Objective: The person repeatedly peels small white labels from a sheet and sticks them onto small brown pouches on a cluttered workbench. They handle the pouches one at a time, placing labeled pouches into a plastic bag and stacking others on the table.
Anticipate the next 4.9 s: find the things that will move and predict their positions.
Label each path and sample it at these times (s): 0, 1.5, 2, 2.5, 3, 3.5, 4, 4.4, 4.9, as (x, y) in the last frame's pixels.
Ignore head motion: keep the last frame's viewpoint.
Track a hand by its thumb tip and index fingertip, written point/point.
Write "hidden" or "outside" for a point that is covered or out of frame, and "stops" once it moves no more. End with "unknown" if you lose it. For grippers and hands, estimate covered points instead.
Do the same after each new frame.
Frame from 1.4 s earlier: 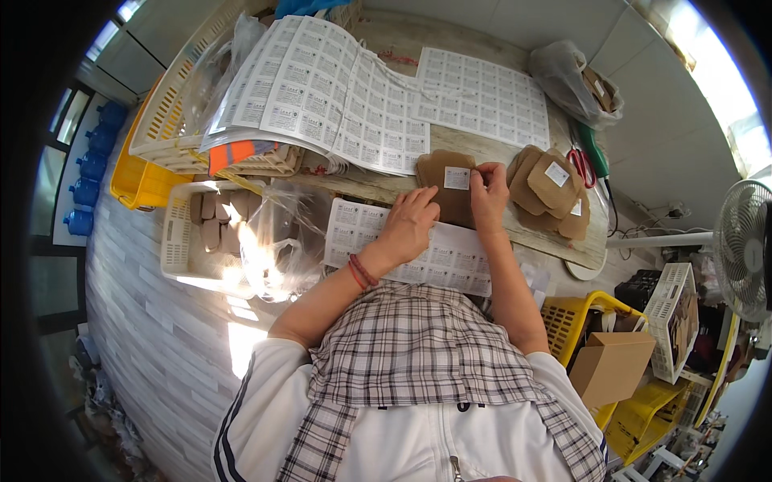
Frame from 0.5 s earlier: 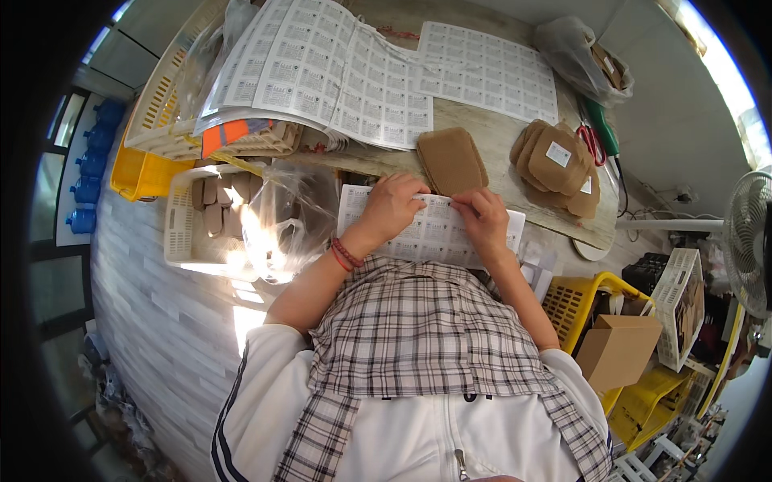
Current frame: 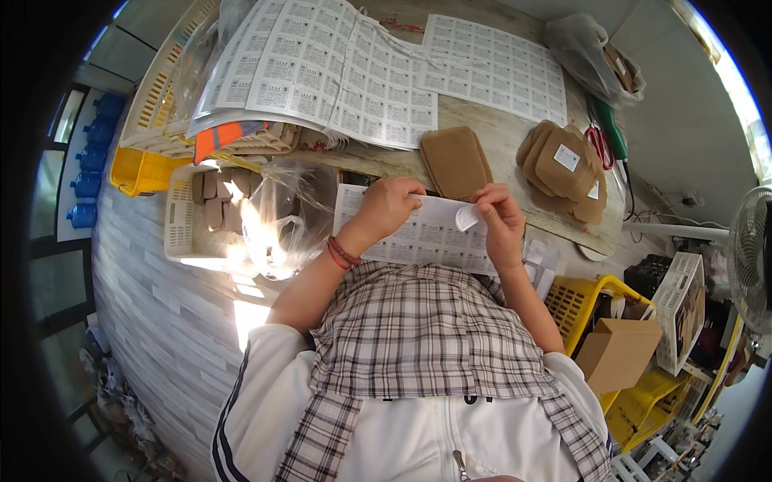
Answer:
white label sheet: (428, 231) (437, 229) (437, 229) (437, 229) (450, 231) (440, 234) (445, 235) (457, 238) (457, 238)
small brown pouch: (457, 163) (457, 163) (455, 163) (466, 159) (557, 157) stops
small white label: (467, 217) (454, 155) (454, 155) (466, 148) (557, 150) stops
small white label: hidden hidden hidden hidden hidden hidden (476, 203) (456, 160) (455, 159)
left hand: (417, 205)/(419, 198) (432, 196)/(434, 191) (433, 198)/(435, 192) (431, 198)/(434, 193) (446, 203)/(446, 191) (413, 200)/(413, 191) (417, 200)/(415, 194) (434, 200)/(434, 197) (434, 200)/(434, 196)
right hand: (474, 205)/(478, 204) (465, 145)/(467, 141) (471, 144)/(475, 135) (488, 139)/(494, 128) (503, 177)/(512, 157) (451, 207)/(454, 202) (488, 190)/(489, 189) (466, 147)/(469, 148) (465, 149)/(468, 147)

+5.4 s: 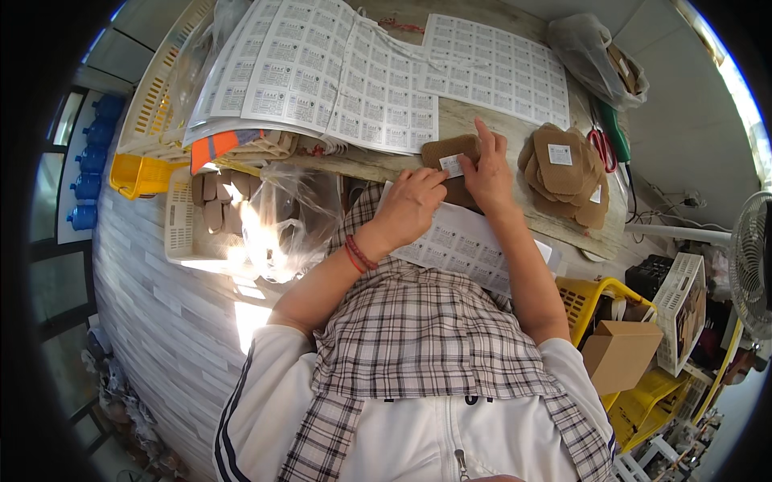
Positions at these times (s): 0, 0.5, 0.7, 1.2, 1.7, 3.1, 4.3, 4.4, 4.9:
small brown pouch: (456, 171) (457, 171) (458, 170) (468, 165) (559, 163) stops
small white label: (452, 165) (455, 163) (456, 161) (475, 153) (562, 157) stops
right hand: (471, 151)/(474, 135) (469, 152)/(473, 147) (470, 151)/(474, 148) (494, 148)/(500, 145) (473, 197)/(478, 182) (466, 151)/(469, 150) (464, 156)/(465, 144) (465, 155)/(466, 142) (469, 152)/(473, 150)

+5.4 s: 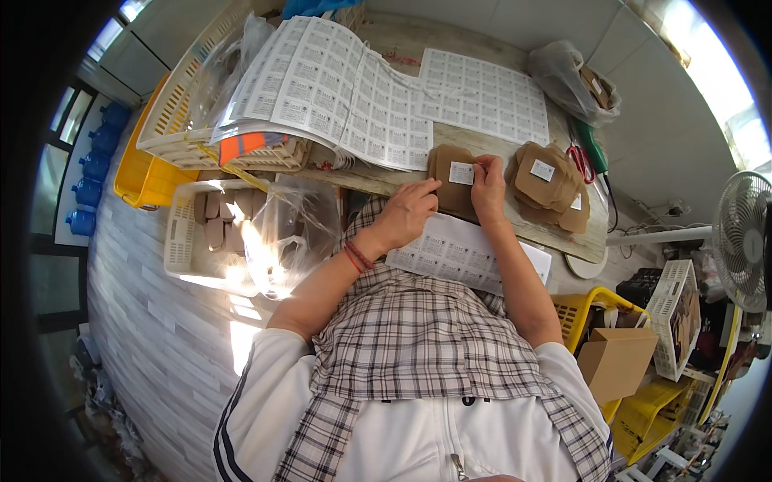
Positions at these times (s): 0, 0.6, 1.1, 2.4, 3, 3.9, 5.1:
small brown pouch: (458, 182) (541, 168) (536, 171) (536, 171) (536, 171) (536, 171) hidden
small brown pouch: hidden (452, 179) (452, 179) (452, 179) (452, 179) (452, 180) (533, 169)
small white label: (461, 172) (544, 162) (537, 165) (537, 165) (537, 165) (537, 165) hidden
small white label: hidden hidden hidden (454, 174) (453, 178) (453, 178) (535, 164)
left hand: (430, 212)/(430, 211) (429, 209)/(428, 209) (410, 213)/(414, 206) (430, 200)/(437, 189) (430, 199)/(434, 193) (429, 201)/(431, 199) (425, 203)/(422, 204)
right hand: (476, 164)/(480, 160) (563, 161)/(577, 152) (437, 219)/(438, 211) (467, 172)/(468, 172) (466, 175)/(469, 175) (468, 176)/(476, 165) (549, 162)/(568, 149)

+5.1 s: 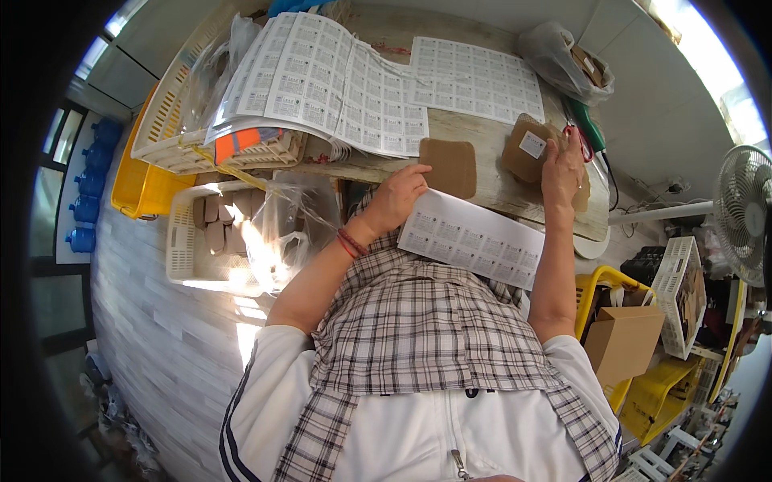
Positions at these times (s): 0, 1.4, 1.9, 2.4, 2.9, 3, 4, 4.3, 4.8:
white label sheet: (470, 237) (416, 239) (412, 242) (389, 242) (379, 241) (379, 241) (386, 236) (386, 238) (381, 227)
small white label: hidden hidden hidden hidden hidden hidden hidden (457, 230) (447, 165)
left hand: (423, 189)/(421, 191) (379, 221)/(379, 211) (401, 217)/(398, 211) (409, 215)/(408, 212) (428, 216)/(425, 215) (428, 216)/(425, 216) (433, 218)/(433, 216) (433, 219)/(431, 218) (434, 208)/(432, 205)
right hand: (545, 141)/(563, 128) (455, 227)/(463, 210) (451, 230)/(460, 219) (466, 228)/(470, 224) (468, 223)/(469, 216) (469, 223)/(470, 216) (472, 225)/(471, 221) (473, 235)/(474, 235) (458, 158)/(460, 159)

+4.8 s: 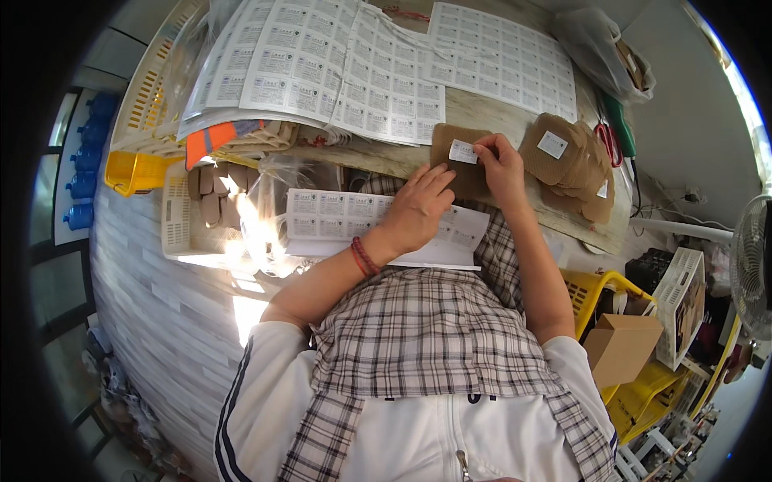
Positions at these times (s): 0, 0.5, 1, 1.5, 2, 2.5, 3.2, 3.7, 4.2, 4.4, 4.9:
white label sheet: (384, 228) (384, 228) (384, 228) (384, 228) (384, 228) (384, 228) (394, 238) (398, 236) (404, 230) (413, 221) (414, 212)
small brown pouch: (462, 160) (462, 160) (462, 160) (462, 160) (462, 161) (468, 158) (565, 154) stops
small white label: (463, 152) (461, 154) (461, 153) (459, 155) (461, 156) (464, 150) (568, 147) stops
small white label: hidden hidden hidden hidden hidden hidden hidden hidden (469, 220) (492, 167) (469, 145)
left hand: (445, 204)/(442, 201) (444, 202)/(445, 197) (443, 203)/(444, 198) (445, 202)/(443, 200) (446, 203)/(443, 200) (448, 201)/(445, 200) (455, 202)/(450, 200) (460, 208)/(457, 206) (445, 202)/(443, 201) (447, 200)/(444, 200) (449, 192)/(446, 193)
right hand: (477, 147)/(478, 147) (475, 145)/(477, 145) (475, 144)/(476, 145) (473, 148)/(476, 145) (484, 148)/(490, 135) (488, 142)/(493, 141) (581, 151)/(591, 142) (475, 214)/(481, 211) (491, 221)/(494, 222) (509, 167)/(510, 169) (484, 138)/(487, 139)

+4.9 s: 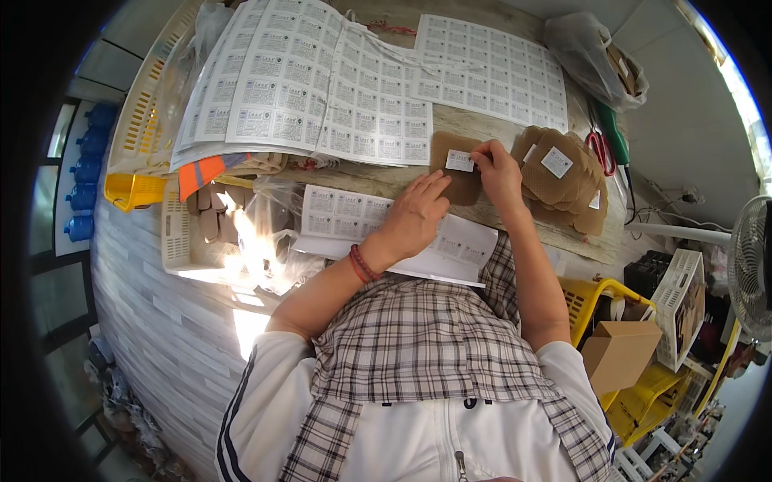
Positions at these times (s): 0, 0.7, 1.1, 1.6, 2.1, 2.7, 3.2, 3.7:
small brown pouch: (457, 169) (457, 169) (457, 169) (458, 168) (564, 166) (556, 172) stops
small white label: (460, 160) (459, 161) (457, 163) (458, 161) (566, 157) (559, 167) stops
clear plastic bag: (279, 233) (279, 233) (279, 233) (279, 233) (279, 233) (279, 233) (297, 225) (297, 246)
left hand: (439, 210)/(436, 211) (439, 211)/(434, 212) (442, 210)/(438, 208) (442, 210)/(438, 208) (460, 212)/(462, 209) (344, 244)/(356, 232) (319, 231)/(317, 224) (289, 252)/(266, 234)
right hand: (474, 153)/(477, 154) (474, 152)/(476, 154) (469, 156)/(476, 154) (476, 153)/(480, 146) (593, 152)/(602, 145) (469, 175)/(467, 165) (475, 180)/(472, 170) (468, 177)/(470, 161)

